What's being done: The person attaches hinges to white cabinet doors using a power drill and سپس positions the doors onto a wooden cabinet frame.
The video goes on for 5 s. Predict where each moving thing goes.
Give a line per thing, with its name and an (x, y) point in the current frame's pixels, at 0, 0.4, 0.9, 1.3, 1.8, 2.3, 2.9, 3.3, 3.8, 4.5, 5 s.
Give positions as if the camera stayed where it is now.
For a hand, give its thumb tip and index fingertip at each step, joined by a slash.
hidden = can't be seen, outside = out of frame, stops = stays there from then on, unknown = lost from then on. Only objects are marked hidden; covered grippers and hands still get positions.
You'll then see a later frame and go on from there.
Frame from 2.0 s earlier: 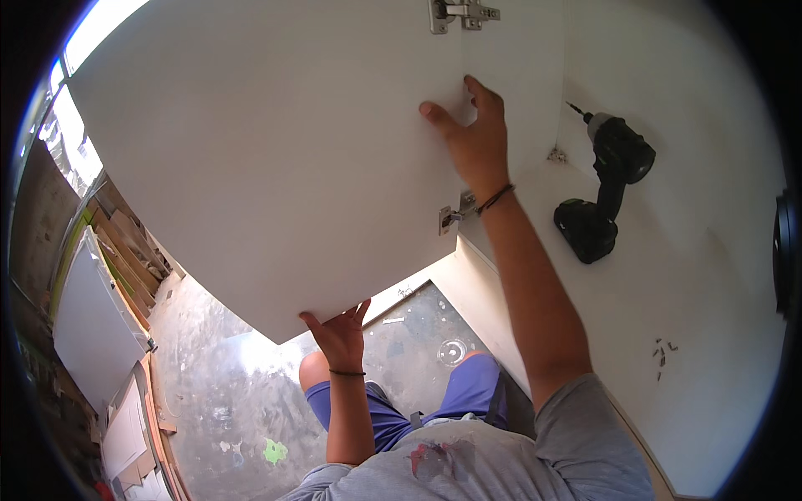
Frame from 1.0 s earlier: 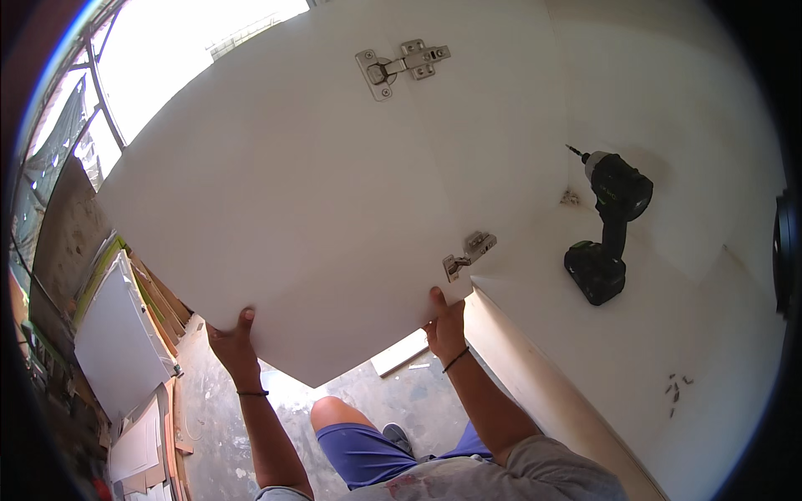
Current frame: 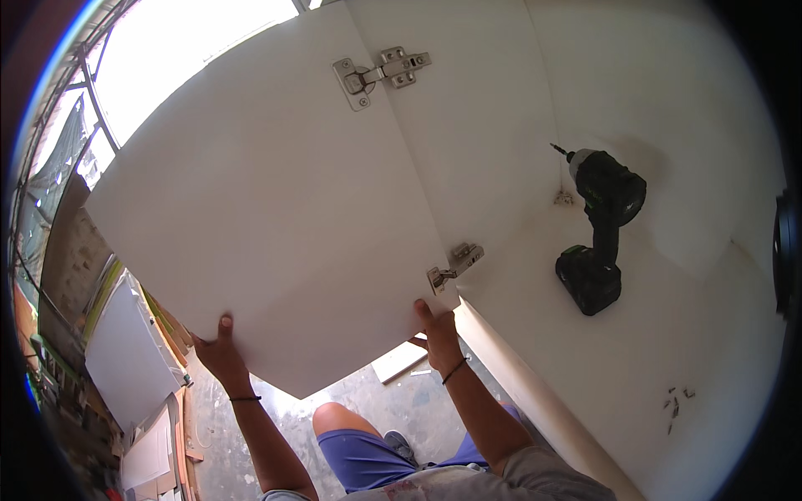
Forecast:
white cabinet door with hinges: (276, 210) (260, 217) (251, 198) (255, 196) (259, 198) (264, 204) (268, 206) (269, 213) (272, 213) stops
black cordless drill: (604, 224) (604, 224) (604, 224) (604, 224) (604, 224) (604, 224) (604, 224) (604, 224) (604, 224) (603, 223) (539, 118)
left hand: (225, 312)/(208, 309) (220, 324)/(205, 320) (206, 301)/(193, 298) (203, 298)/(194, 297) (212, 300)/(197, 300) (222, 303)/(205, 306) (225, 304)/(208, 305) (230, 301)/(215, 307) (236, 297)/(214, 300) (228, 303)/(210, 306) (228, 300)/(210, 305)
right hand: (418, 300)/(422, 297) (411, 303)/(422, 295) (412, 289)/(418, 288) (424, 292)/(427, 309) (430, 294)/(429, 310) (428, 303)/(434, 305) (428, 312)/(446, 309) (609, 246)/(614, 232) (673, 204)/(669, 166) (586, 209)/(589, 197) (525, 119)/(516, 102)

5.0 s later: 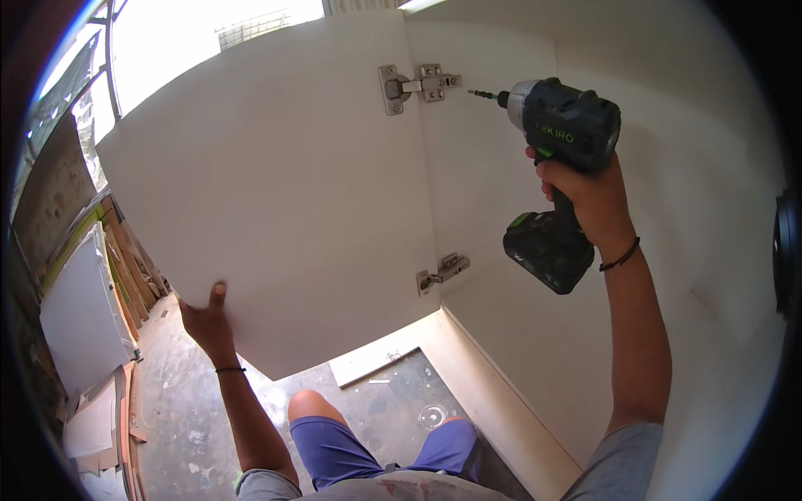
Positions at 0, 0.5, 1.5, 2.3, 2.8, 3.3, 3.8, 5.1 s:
black cordless drill: (561, 173) (561, 180) (564, 192) (570, 192) (568, 192) (529, 157) (524, 155) (522, 155)
right hand: (545, 169)/(540, 153) (545, 173)/(540, 156) (552, 183)/(548, 161) (559, 182)/(554, 158) (557, 181)/(553, 157) (512, 146)/(509, 133) (506, 144)/(503, 131) (502, 146)/(504, 139)

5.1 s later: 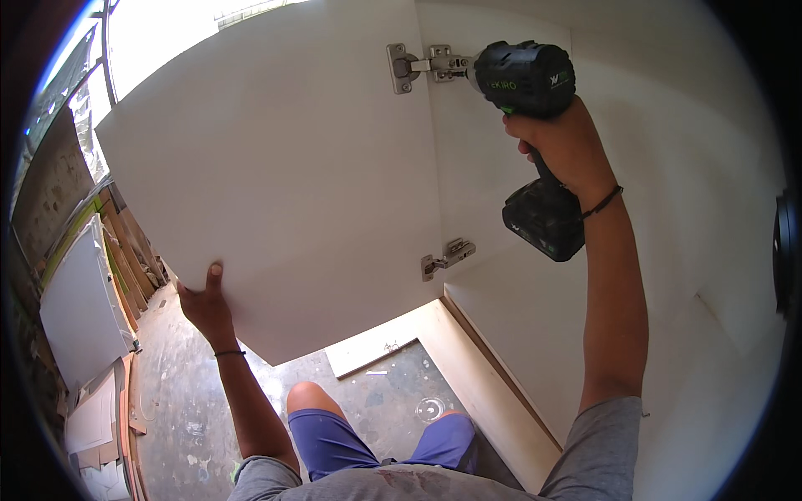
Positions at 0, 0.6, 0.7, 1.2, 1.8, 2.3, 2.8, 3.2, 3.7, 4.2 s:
black cordless drill: (534, 135) (537, 136) (538, 136) (536, 137) (537, 138) (538, 139) (538, 139) (538, 139) (578, 159) (610, 244)
left hand: (217, 258)/(196, 265) (213, 255)/(194, 263) (214, 255)/(196, 264) (210, 256)/(196, 262) (210, 252)/(197, 260) (210, 251)/(197, 259) (205, 253)/(194, 259) (207, 253)/(195, 259) (205, 253)/(197, 261) (199, 251)/(186, 264)
right hand: (512, 126)/(514, 119) (513, 123)/(514, 116) (514, 124)/(514, 117) (517, 124)/(514, 118) (516, 125)/(515, 117) (513, 125)/(514, 117) (515, 125)/(518, 116) (513, 127)/(517, 119) (561, 147)/(556, 136) (598, 233)/(599, 225)

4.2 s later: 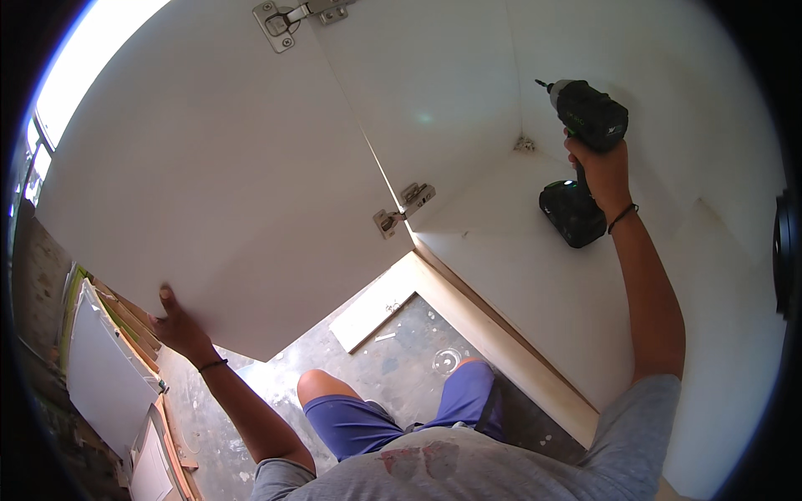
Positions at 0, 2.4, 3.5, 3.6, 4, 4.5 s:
white cabinet door with hinges: (219, 175) (300, 185) (245, 217) (249, 204) (210, 245) (243, 319)
left hand: (161, 283)/(160, 298) (164, 279)/(164, 290) (165, 289)/(163, 294) (170, 288)/(168, 291) (182, 362)/(184, 353) (193, 382)/(208, 372)

